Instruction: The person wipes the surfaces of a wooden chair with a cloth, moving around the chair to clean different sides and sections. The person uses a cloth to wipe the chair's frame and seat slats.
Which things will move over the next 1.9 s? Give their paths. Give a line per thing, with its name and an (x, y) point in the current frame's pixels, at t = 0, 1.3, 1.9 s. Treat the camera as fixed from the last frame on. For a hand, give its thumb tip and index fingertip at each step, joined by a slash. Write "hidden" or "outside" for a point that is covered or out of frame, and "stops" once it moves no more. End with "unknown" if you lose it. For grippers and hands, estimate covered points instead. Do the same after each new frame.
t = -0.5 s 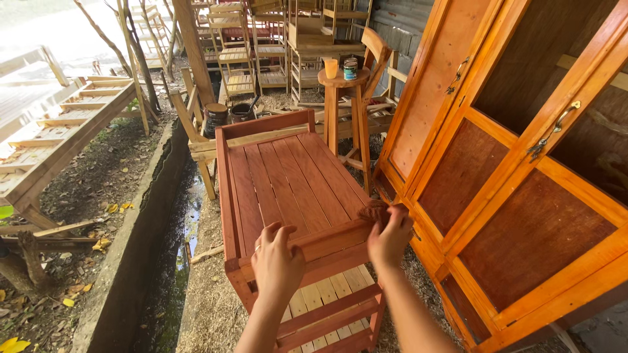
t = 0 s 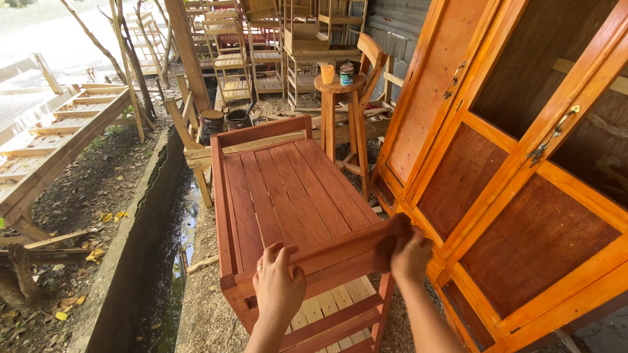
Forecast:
reddish-brown stained cloth: (392, 238) (349, 243) (297, 268)
left hand: (293, 268)/(292, 248) (244, 271)/(248, 245) (270, 280)/(277, 255)
right hand: (396, 236)/(410, 222) (350, 239)/(341, 236) (291, 273)/(288, 258)

